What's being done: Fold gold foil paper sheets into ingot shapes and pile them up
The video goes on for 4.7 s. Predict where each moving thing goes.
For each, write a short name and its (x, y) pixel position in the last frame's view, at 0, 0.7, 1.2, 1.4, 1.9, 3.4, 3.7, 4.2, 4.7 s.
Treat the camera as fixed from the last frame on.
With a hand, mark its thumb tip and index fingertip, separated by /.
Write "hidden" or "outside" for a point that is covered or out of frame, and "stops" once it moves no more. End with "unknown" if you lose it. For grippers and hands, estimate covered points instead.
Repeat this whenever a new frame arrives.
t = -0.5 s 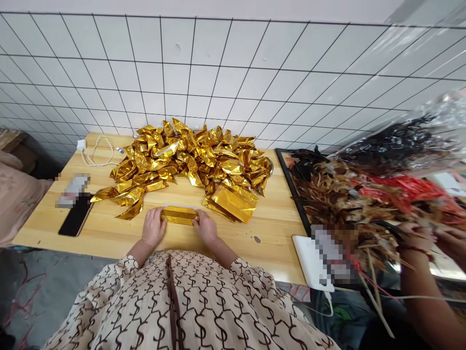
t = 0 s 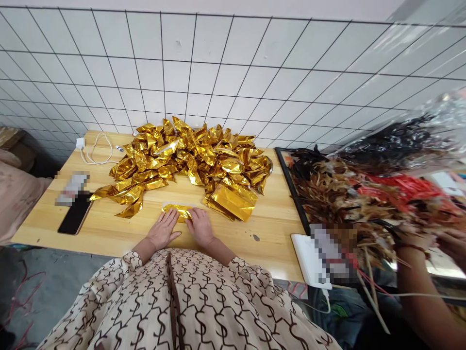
gold foil paper sheet: (178, 213) (178, 206) (176, 205) (176, 205) (177, 204) (176, 199) stops
left hand: (178, 231)/(179, 214) (176, 224)/(177, 206) (174, 218)/(174, 203) (174, 217)/(174, 203) (174, 215)/(174, 200) (171, 209)/(168, 195) (173, 209)/(171, 194) (177, 214)/(180, 201) (172, 209)/(175, 201)
right hand: (186, 219)/(183, 209) (170, 218)/(173, 202) (173, 216)/(176, 201) (172, 215)/(175, 200) (174, 212)/(177, 198) (180, 209)/(182, 195) (179, 209)/(183, 195) (174, 212)/(177, 197) (187, 207)/(185, 200)

